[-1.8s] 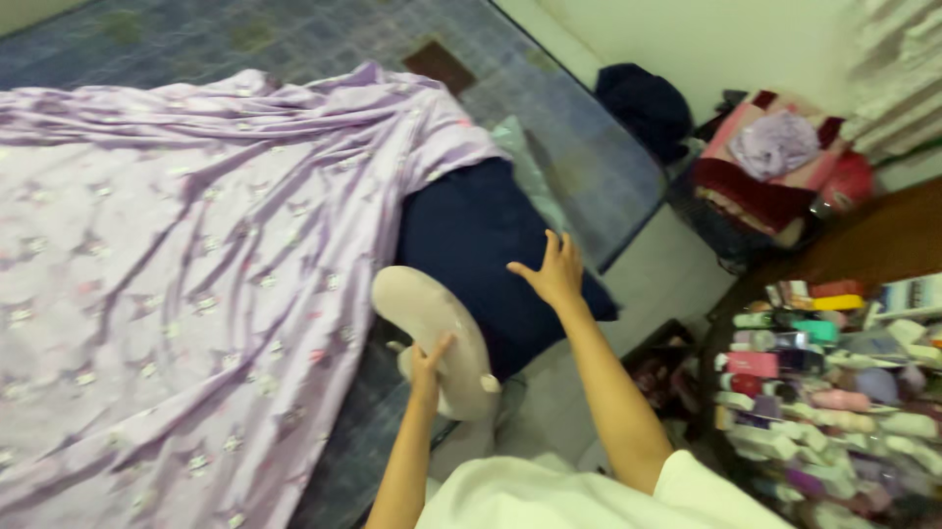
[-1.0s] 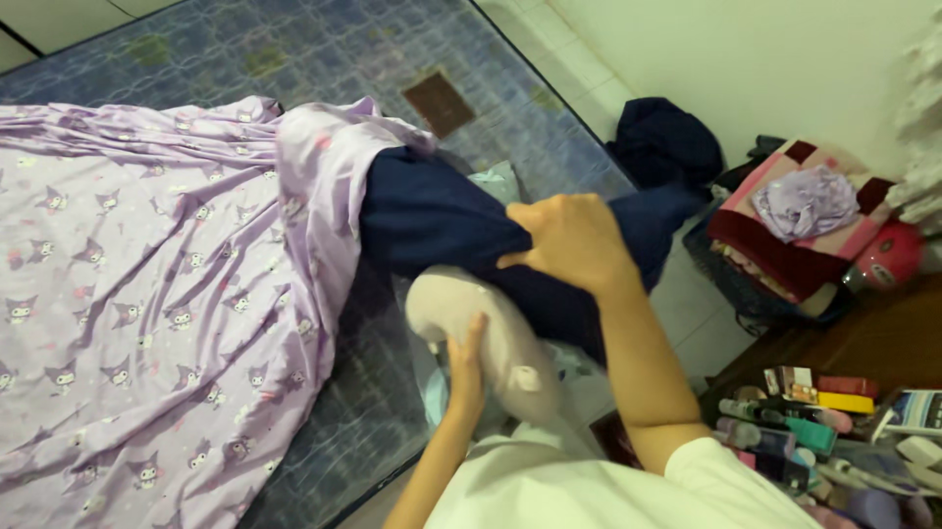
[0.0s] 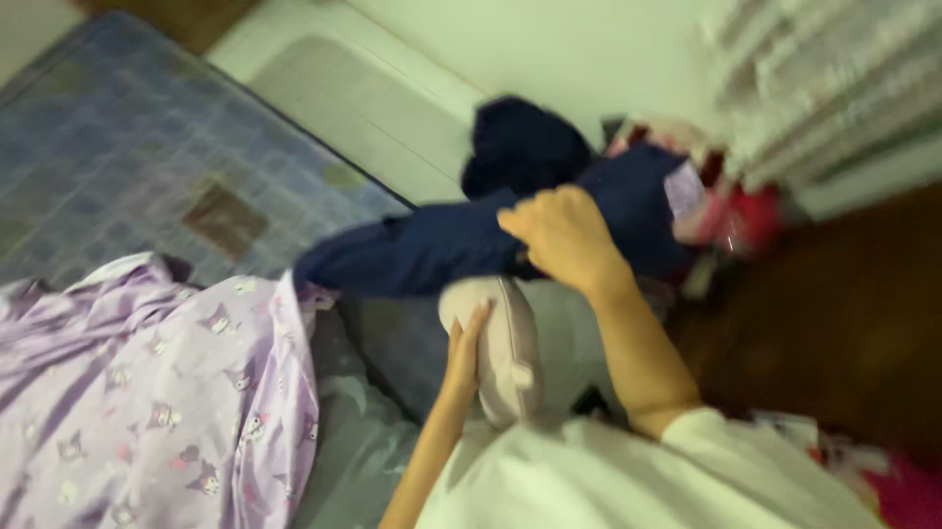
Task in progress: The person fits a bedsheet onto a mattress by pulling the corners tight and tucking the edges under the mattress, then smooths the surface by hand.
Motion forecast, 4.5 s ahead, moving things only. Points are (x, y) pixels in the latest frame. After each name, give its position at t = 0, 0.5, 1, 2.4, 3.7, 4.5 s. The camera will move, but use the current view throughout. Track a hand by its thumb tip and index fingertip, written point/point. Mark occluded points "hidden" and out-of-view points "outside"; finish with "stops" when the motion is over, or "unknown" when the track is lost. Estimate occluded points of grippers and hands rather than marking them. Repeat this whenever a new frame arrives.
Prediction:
beige neck pillow: (499, 341) (630, 185) (763, 94) (773, 125) stops
navy blue pillow: (508, 235) (642, 125) (712, 142) (649, 145) stops
gray moon-and-stars pillow: (353, 456) (353, 456) (353, 456) (353, 456) (364, 410) (547, 134)
left hand: (482, 305)/(473, 306) (593, 195)/(569, 189) (713, 151)/(685, 150) (569, 222)/(557, 220) (363, 400)/(357, 392) (482, 198)/(519, 213)
right hand: (523, 256)/(518, 237) (666, 159)/(688, 144) (731, 142)/(742, 129) (594, 207)/(579, 187) (346, 342)/(367, 339) (633, 110)/(645, 105)

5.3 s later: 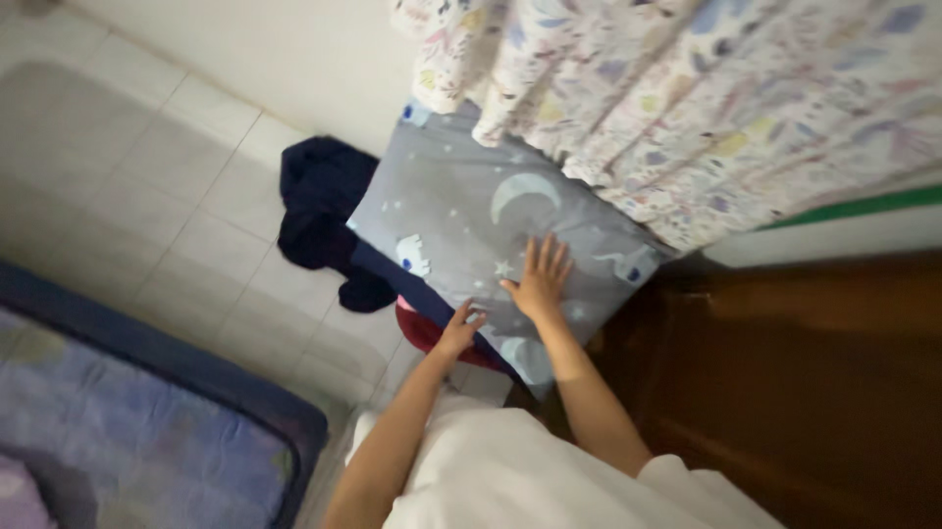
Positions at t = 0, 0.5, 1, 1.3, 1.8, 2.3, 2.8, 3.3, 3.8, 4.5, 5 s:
lilac cartoon-print bedsheet: (15, 497) (15, 497) (15, 497) (15, 497) (15, 497) (15, 497) (15, 497) (15, 497) (15, 497) outside outside
left hand: (486, 315)/(472, 298) (350, 286)/(353, 277) (148, 329)/(156, 319) (32, 330)/(37, 321) outside outside outside outside outside outside outside
right hand: (501, 284)/(533, 238) (356, 293)/(345, 254) (106, 320)/(70, 293) outside outside outside outside outside outside outside outside

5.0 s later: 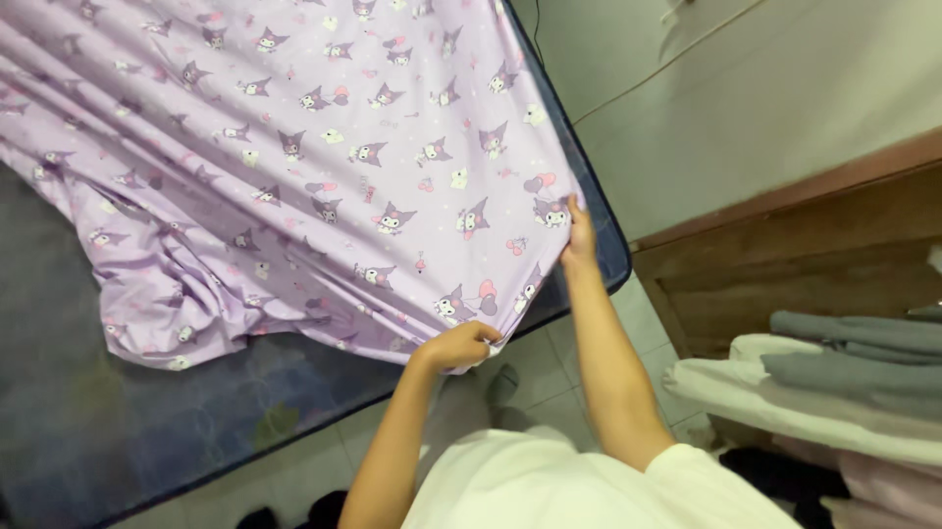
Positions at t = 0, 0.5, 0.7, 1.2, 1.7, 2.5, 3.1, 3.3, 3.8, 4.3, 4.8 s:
lilac cartoon-print bedsheet: (287, 154) (316, 144) (328, 142) (357, 156) (372, 144) (352, 167) (382, 161) (379, 166) (411, 152) (407, 143) (415, 150)
left hand: (482, 355)/(498, 345) (535, 273)/(529, 262) (541, 246)/(531, 246) (543, 242)/(536, 244) (541, 255)/(540, 253) (537, 264)/(538, 266) (532, 284)/(534, 285) (535, 288)/(536, 289) (618, 261)/(604, 224) (605, 247)/(605, 245) (602, 271)/(605, 262)
right hand: (571, 200)/(552, 194) (539, 278)/(540, 267) (545, 279)/(549, 271) (514, 195)/(495, 196) (568, 150)/(546, 148) (571, 169)/(560, 174) (626, 180)/(617, 180) (635, 210)/(635, 211) (602, 220)/(601, 216) (583, 182)/(565, 180) (645, 188)/(644, 191)

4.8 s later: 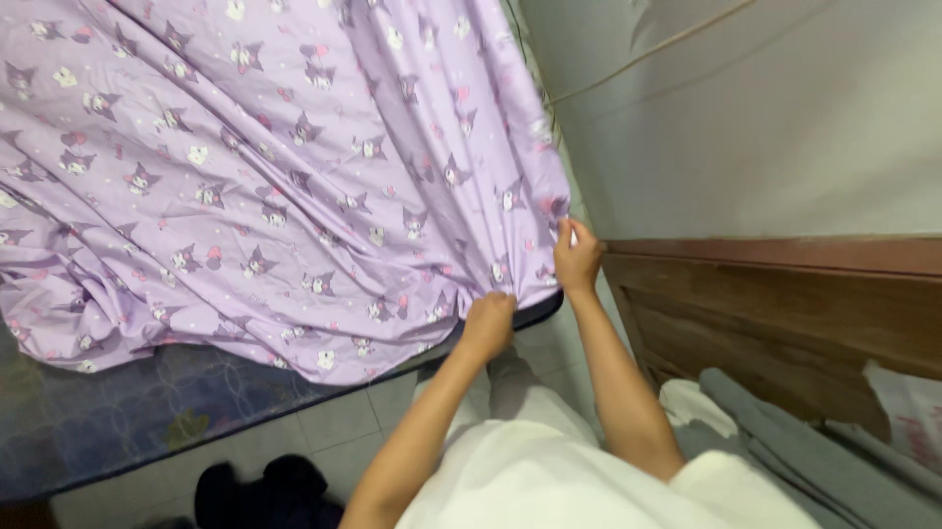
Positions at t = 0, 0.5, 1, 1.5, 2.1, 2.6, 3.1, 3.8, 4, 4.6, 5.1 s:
lilac cartoon-print bedsheet: (272, 176) (253, 165) (263, 188) (306, 196) (333, 187) (334, 192) (312, 208) (245, 208) (195, 218) (13, 247) (2, 202)
left hand: (501, 317)/(507, 305) (496, 313)/(499, 301) (506, 327)/(509, 307) (525, 326)/(513, 328) (525, 332)/(532, 326) (527, 330)/(528, 325) (444, 320)/(445, 314) (311, 359)/(307, 347) (317, 359)/(311, 339) (231, 397)/(204, 375) (110, 453)/(111, 436)
right hand: (563, 224)/(567, 222) (557, 236)/(561, 236) (561, 260)/(565, 260) (576, 243)/(559, 239) (587, 273)/(583, 274) (568, 269)/(564, 275) (582, 257)/(581, 257) (530, 231)/(538, 229) (427, 224)/(433, 218) (196, 306)/(213, 300) (266, 259)/(289, 243)

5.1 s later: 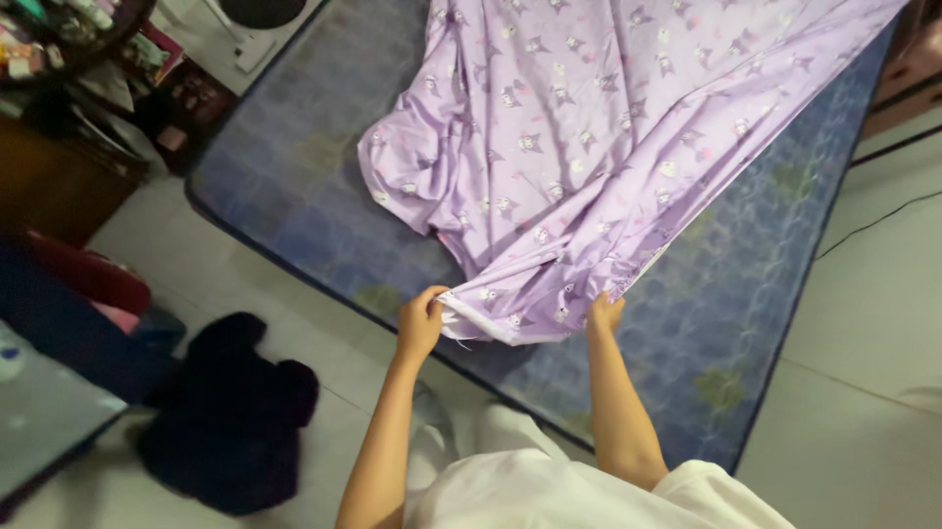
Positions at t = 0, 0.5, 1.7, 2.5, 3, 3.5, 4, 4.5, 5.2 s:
lilac cartoon-print bedsheet: (581, 132) (530, 36) outside outside outside outside outside outside outside
left hand: (437, 302)/(445, 292) (342, 211)/(351, 205) (219, 31)/(228, 28) outside outside outside outside outside outside
right hand: (604, 288)/(615, 291) (468, 187)/(466, 197) (379, 77)/(379, 84) (364, 26)/(365, 35) outside outside outside outside outside

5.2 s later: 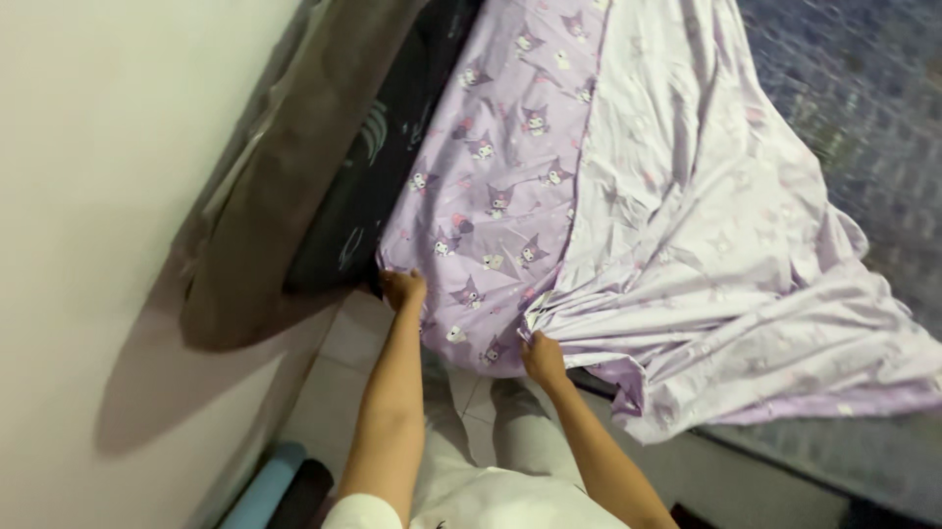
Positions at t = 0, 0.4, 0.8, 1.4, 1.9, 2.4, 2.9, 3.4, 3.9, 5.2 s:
lilac cartoon-print bedsheet: (640, 213) (650, 221) (721, 253) (727, 302) (821, 329) (775, 264) (718, 236) (715, 184) (701, 200) (776, 258)
left hand: (413, 268)/(394, 265) (457, 271)/(457, 272) (529, 379)/(531, 371) (589, 319)/(584, 304) (715, 352)/(727, 292) (769, 309)/(779, 272) (593, 274)/(590, 269) (548, 159)/(519, 140) (530, 221)/(524, 221) (616, 168)/(621, 166)
right hand: (522, 338)/(532, 341) (516, 300)/(527, 311) (530, 260)/(532, 268) (753, 360)/(744, 347) (873, 404)/(872, 369) (767, 307)/(775, 289) (748, 296)/(748, 284) (622, 163)/(640, 149) (583, 301)/(607, 271) (675, 164)/(702, 145)

